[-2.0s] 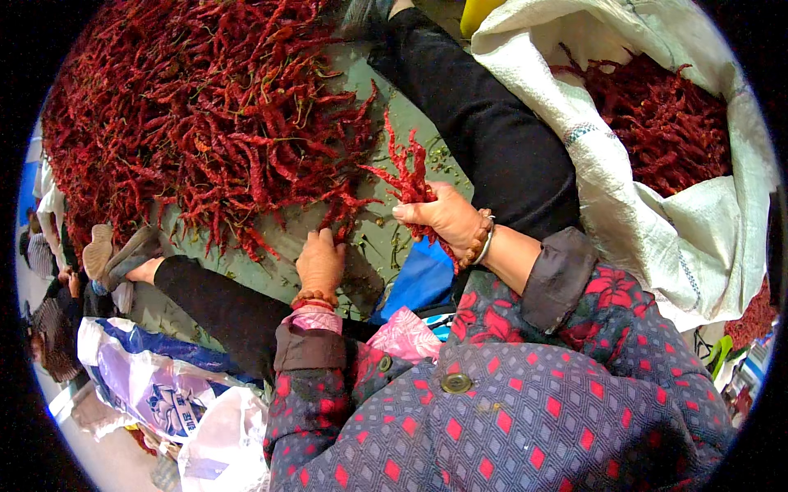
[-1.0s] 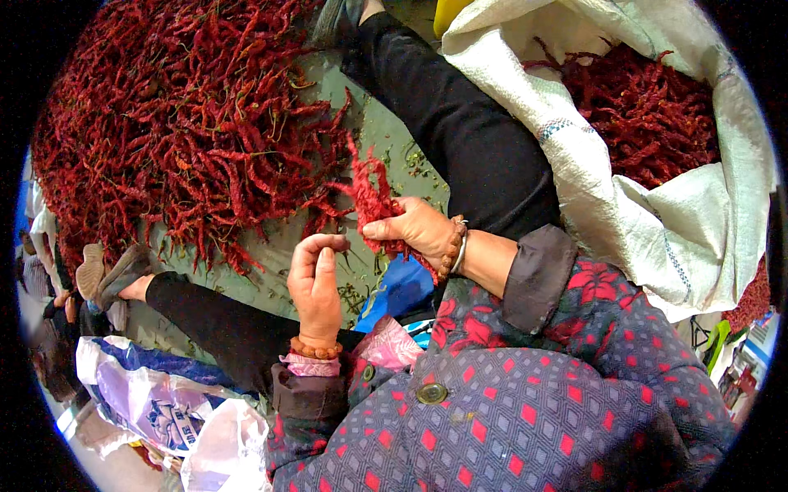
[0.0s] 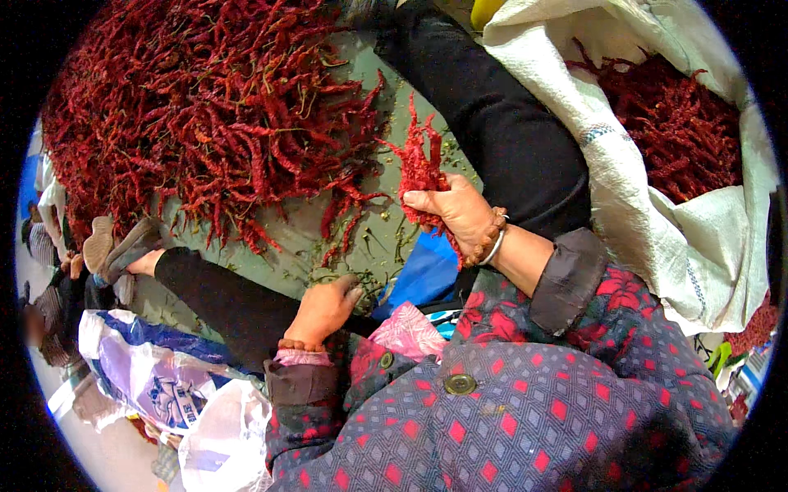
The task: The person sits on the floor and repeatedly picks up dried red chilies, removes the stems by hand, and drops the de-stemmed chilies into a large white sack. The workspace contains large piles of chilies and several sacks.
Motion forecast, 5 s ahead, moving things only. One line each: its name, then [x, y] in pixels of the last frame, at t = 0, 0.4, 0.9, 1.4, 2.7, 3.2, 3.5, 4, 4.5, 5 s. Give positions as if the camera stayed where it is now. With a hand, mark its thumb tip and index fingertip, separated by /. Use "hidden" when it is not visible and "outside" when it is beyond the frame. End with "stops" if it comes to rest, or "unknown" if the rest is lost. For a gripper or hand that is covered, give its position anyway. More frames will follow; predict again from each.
bunch of dried red chilies: [422, 176] [422, 178] [393, 175] hidden hidden hidden hidden hidden hidden hidden
large open white woven sack: [653, 160] [653, 160] [653, 160] [653, 160] [653, 160] [653, 160] [653, 160] [653, 160] [653, 160] [672, 117]
left hand: [352, 288]/[348, 275] [329, 255]/[321, 252] [321, 269]/[322, 266] [314, 252]/[312, 260] [397, 299]/[400, 290] [400, 301]/[391, 280] [373, 313]/[379, 311] [375, 317]/[370, 311] [350, 305]/[343, 295] [354, 295]/[350, 280]
right hand: [405, 192]/[407, 187] [407, 201]/[406, 192] [390, 227]/[388, 216] unknown

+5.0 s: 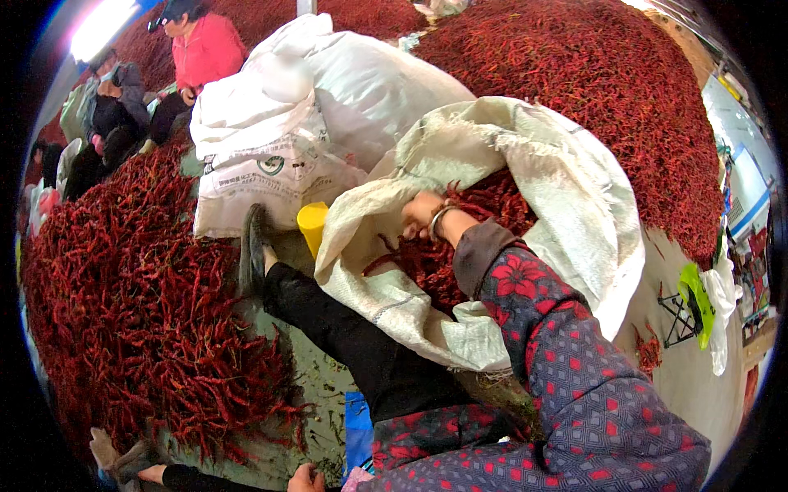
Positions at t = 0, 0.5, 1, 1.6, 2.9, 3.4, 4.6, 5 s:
large open white woven sack: [480, 221] [472, 230] [447, 263] [380, 313] stops
handful of dried red chilies: hidden hidden hidden hidden [316, 406] [319, 411] [311, 374] [314, 392]
left hand: [321, 473]/[314, 465] [322, 471]/[318, 464] [317, 469]/[314, 469] [303, 441]/[297, 439] [320, 440]/[326, 440] [318, 437]/[319, 442] [293, 459]/[292, 461] [291, 451]/[284, 450]
right hand: [406, 217]/[408, 214] [370, 178]/[370, 170] [342, 206]/[335, 199] [330, 442]/[324, 440] [315, 418]/[318, 421] [318, 420]/[321, 421] [315, 389]/[313, 396] [315, 405]/[318, 407]

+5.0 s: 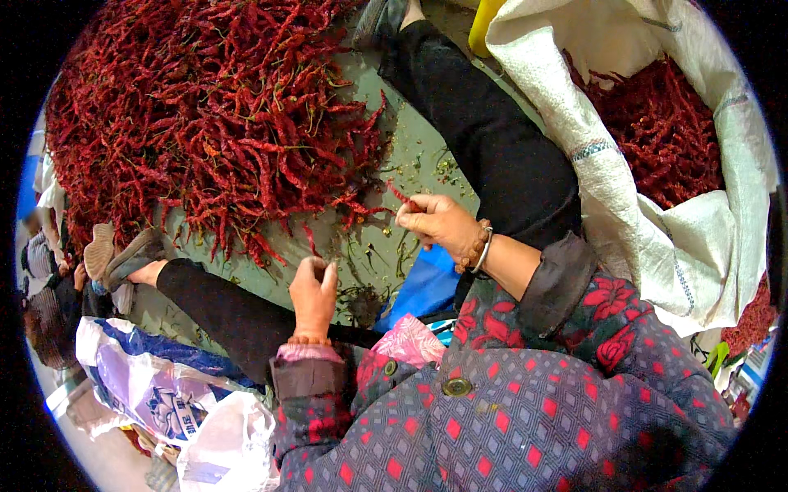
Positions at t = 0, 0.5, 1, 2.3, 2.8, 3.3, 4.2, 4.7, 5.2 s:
handful of dried red chilies: [405, 202] [400, 218] [403, 222] [424, 192] [439, 195] [434, 204] [400, 222] [421, 207] [411, 213]
long dried red chili: hidden hidden hidden hidden hidden hidden [388, 271] [290, 228] hidden
left hand: [330, 268]/[321, 265] [382, 264]/[383, 253] [389, 271]/[394, 272] [329, 276]/[330, 268] [274, 270]/[273, 273] [231, 207]/[207, 206] [293, 274]/[291, 252] [270, 282]/[268, 267] [379, 264]/[384, 260]
right hand: [399, 221]/[399, 225] [391, 231]/[394, 239] [392, 229]/[397, 236] [411, 193]/[411, 199] [414, 193]/[424, 206] [407, 204]/[424, 219] [393, 244]/[392, 247] [401, 222]/[394, 223] [396, 231]/[391, 234]

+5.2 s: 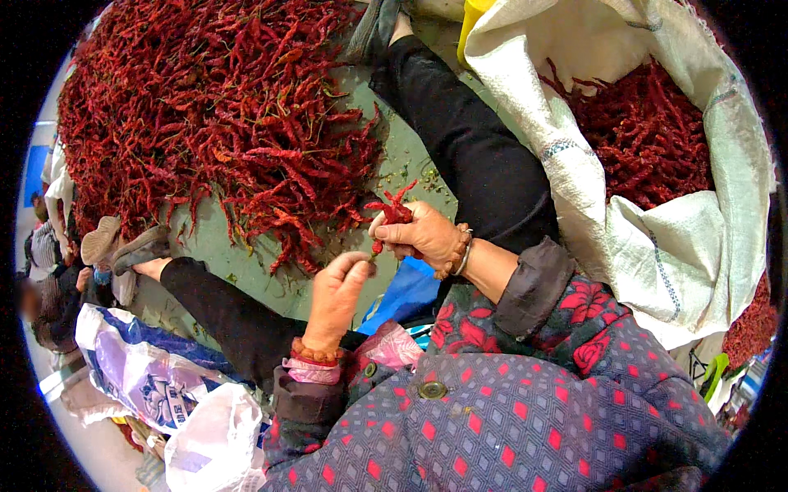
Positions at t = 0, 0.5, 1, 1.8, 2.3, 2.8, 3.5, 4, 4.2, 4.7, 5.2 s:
handful of dried red chilies: [393, 215] [388, 228] [398, 211] [417, 207] [385, 235] [384, 231] [406, 210] [410, 206] [410, 207] [406, 211] [392, 222]
yellowish dried chili: hidden hidden hidden hidden hidden hidden hidden [240, 242] [248, 265] [250, 266] [378, 273]
dried red chili: hidden hidden hidden [286, 254] [314, 270] hidden hidden hidden hidden hidden hidden
left hand: [362, 262]/[368, 259] [383, 276]/[388, 281] [328, 271]/[335, 268] [282, 275]/[271, 274] [333, 301]/[333, 291] [370, 277]/[376, 280] [308, 310]/[303, 301] [248, 244]/[243, 245] [249, 257]/[253, 259] [246, 265]/[249, 263] [380, 273]/[383, 261]
right hand: [377, 231]/[374, 234] [378, 242]/[380, 248] [383, 222]/[385, 222] [393, 207]/[399, 215] [372, 261]/[369, 254] [373, 246]/[374, 244] [387, 225]/[387, 219] [392, 219]/[397, 218] [390, 216]/[395, 221] [386, 220]/[388, 223] [375, 255]/[369, 252]

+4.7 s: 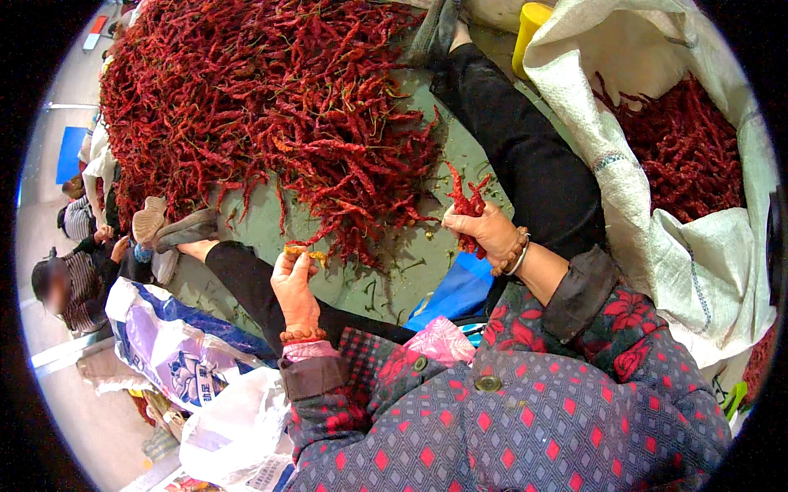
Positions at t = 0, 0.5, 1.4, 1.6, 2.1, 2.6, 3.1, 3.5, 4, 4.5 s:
handful of dried red chilies: [467, 212] [453, 220] [460, 220] [435, 260] [460, 218] [473, 203] [465, 205] stops
yellowish dried chili: [307, 253] [437, 268] [420, 274] [303, 272] [239, 417] hidden hidden hidden hidden hidden
left hand: [303, 252]/[305, 250] [438, 269]/[441, 257] [413, 265]/[414, 258] [293, 278]/[297, 271] [234, 423]/[232, 421] [319, 276]/[318, 275] [352, 248]/[344, 252] [364, 256]/[350, 246] [310, 273]/[306, 263] [383, 262]/[382, 257]
right hand: [447, 219]/[448, 222] [436, 251]/[430, 247] [444, 241]/[444, 245] [437, 284]/[430, 275] [446, 234]/[450, 233] [450, 216]/[460, 224] [442, 220]/[452, 229] stops

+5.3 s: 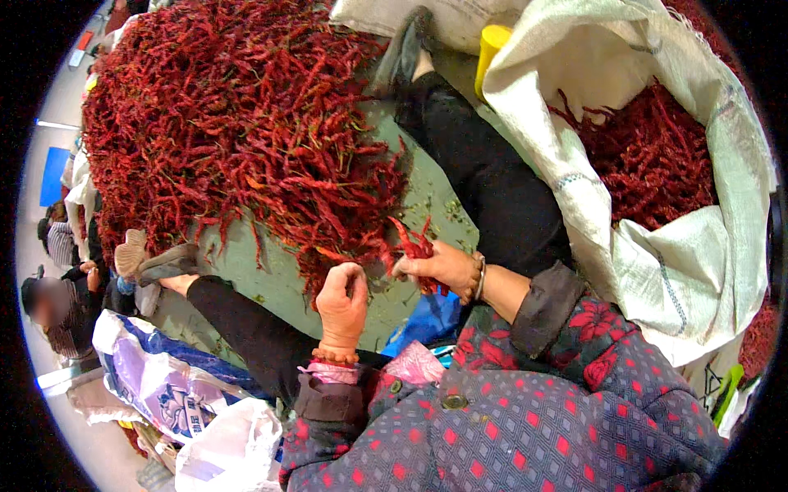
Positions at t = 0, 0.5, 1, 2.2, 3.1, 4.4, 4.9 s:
handful of dried red chilies: [416, 250] [465, 208] [450, 218] [429, 233] [440, 227] [432, 230] [426, 233]
pair of dried red chilies: hidden hidden hidden hidden hidden [310, 265] [367, 250]
left hand: [361, 275]/[359, 268] [401, 285]/[396, 281] [391, 257]/[387, 252] [411, 287]/[417, 285] [314, 288]/[305, 289] [323, 280]/[319, 272] [378, 269]/[384, 263]
right hand: [401, 268]/[399, 271] [447, 199]/[442, 207] [426, 228]/[425, 231] [412, 242]/[413, 245] [426, 235]/[421, 233] [415, 246]/[414, 245] [410, 246]/[404, 243]

